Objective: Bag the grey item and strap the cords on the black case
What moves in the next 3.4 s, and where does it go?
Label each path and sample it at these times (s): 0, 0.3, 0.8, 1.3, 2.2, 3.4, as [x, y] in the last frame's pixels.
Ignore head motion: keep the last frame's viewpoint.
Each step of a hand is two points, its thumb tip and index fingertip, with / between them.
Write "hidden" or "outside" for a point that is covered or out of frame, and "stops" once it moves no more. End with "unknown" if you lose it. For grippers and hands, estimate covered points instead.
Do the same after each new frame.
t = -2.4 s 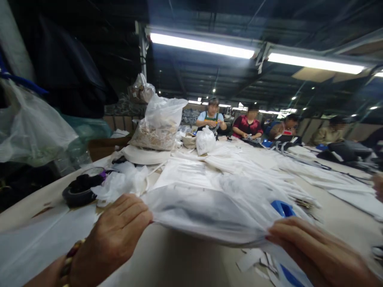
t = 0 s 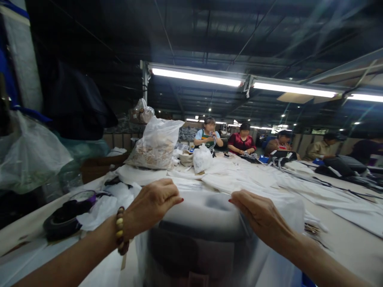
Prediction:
grey item in a clear plastic bag: [200, 243] [199, 246] [203, 247] [193, 261] [194, 266] [188, 234]
left hand: [181, 197]/[173, 205] [188, 198]/[178, 202] [186, 188]/[181, 198] [183, 207]/[172, 217] [185, 232]/[186, 223] [169, 261]/[178, 255]
right hand: [235, 201]/[237, 211] [235, 201]/[234, 208] [231, 199]/[234, 206] [218, 207]/[228, 215] [222, 232]/[230, 222] [227, 259]/[213, 231]

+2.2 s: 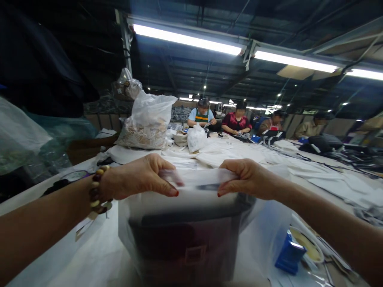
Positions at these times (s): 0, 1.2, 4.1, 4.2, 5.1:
grey item in a clear plastic bag: [190, 225] [184, 202] [188, 215] [188, 216] [184, 212]
left hand: [181, 198]/[182, 191] [168, 224]/[176, 219] [191, 262]/[197, 251] [191, 263]/[196, 255] [193, 267]/[196, 266]
right hand: [216, 197]/[223, 189] [220, 218]/[208, 198] [228, 196]/[231, 195] [232, 208]/[233, 201] [206, 246]/[198, 237]

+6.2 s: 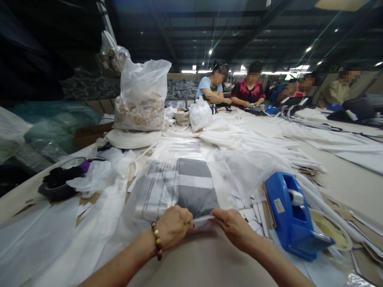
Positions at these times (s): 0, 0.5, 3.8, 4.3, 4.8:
grey item in a clear plastic bag: [178, 191] [182, 186] [175, 186] [173, 188] [170, 187]
left hand: [190, 224]/[186, 233] [194, 207]/[191, 211] unknown
right hand: [212, 219]/[217, 230] [206, 209]/[210, 218] [200, 215]/[197, 202] [199, 223]/[193, 205] [202, 223]/[193, 204]

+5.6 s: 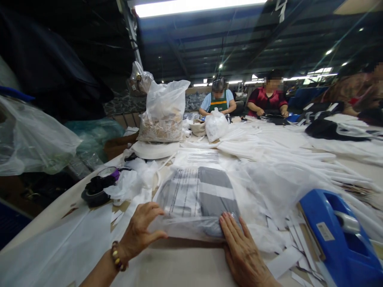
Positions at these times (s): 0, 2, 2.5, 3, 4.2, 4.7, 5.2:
grey item in a clear plastic bag: [199, 199] hidden hidden [193, 201] [197, 201] [198, 202] [198, 208]
right hand: [237, 246]/[221, 220] outside unknown

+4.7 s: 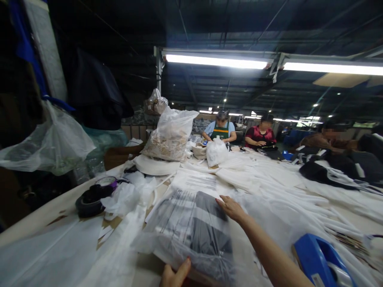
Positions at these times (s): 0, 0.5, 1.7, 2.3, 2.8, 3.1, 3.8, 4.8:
grey item in a clear plastic bag: [191, 230] [192, 236] [188, 243] [188, 241] [187, 243] [187, 246] [186, 244] [185, 248]
right hand: [215, 203]/[217, 201] [232, 238]/[237, 252] unknown

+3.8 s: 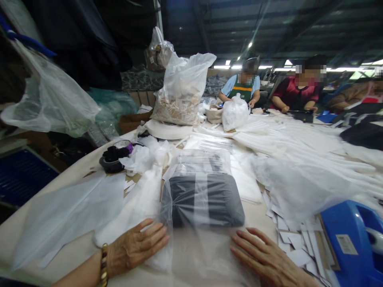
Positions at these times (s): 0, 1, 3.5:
left hand: [150, 244]/[168, 242] [164, 208]/[157, 221] [199, 207]/[199, 187]
right hand: [251, 262]/[231, 249] [243, 220]/[243, 230] unknown

